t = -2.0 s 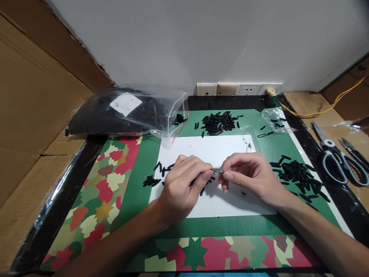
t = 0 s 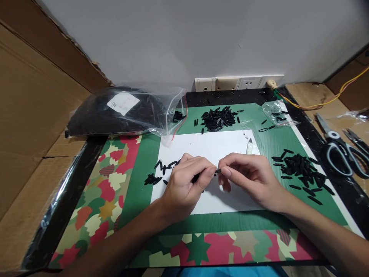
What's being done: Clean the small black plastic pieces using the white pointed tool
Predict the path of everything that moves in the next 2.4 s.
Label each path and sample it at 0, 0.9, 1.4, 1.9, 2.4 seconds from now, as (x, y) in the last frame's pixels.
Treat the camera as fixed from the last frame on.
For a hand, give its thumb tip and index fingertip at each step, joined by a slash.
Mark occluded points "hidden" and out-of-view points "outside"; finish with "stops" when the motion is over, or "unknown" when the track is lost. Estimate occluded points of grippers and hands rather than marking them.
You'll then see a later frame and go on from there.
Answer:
left hand: (213, 168)/(212, 182) (218, 171)/(218, 174) (215, 169)/(220, 176) (215, 170)/(218, 176) (219, 172)/(220, 175)
right hand: (221, 171)/(219, 180) (222, 170)/(224, 176) (223, 170)/(226, 174) (221, 169)/(223, 171) (221, 166)/(227, 174)

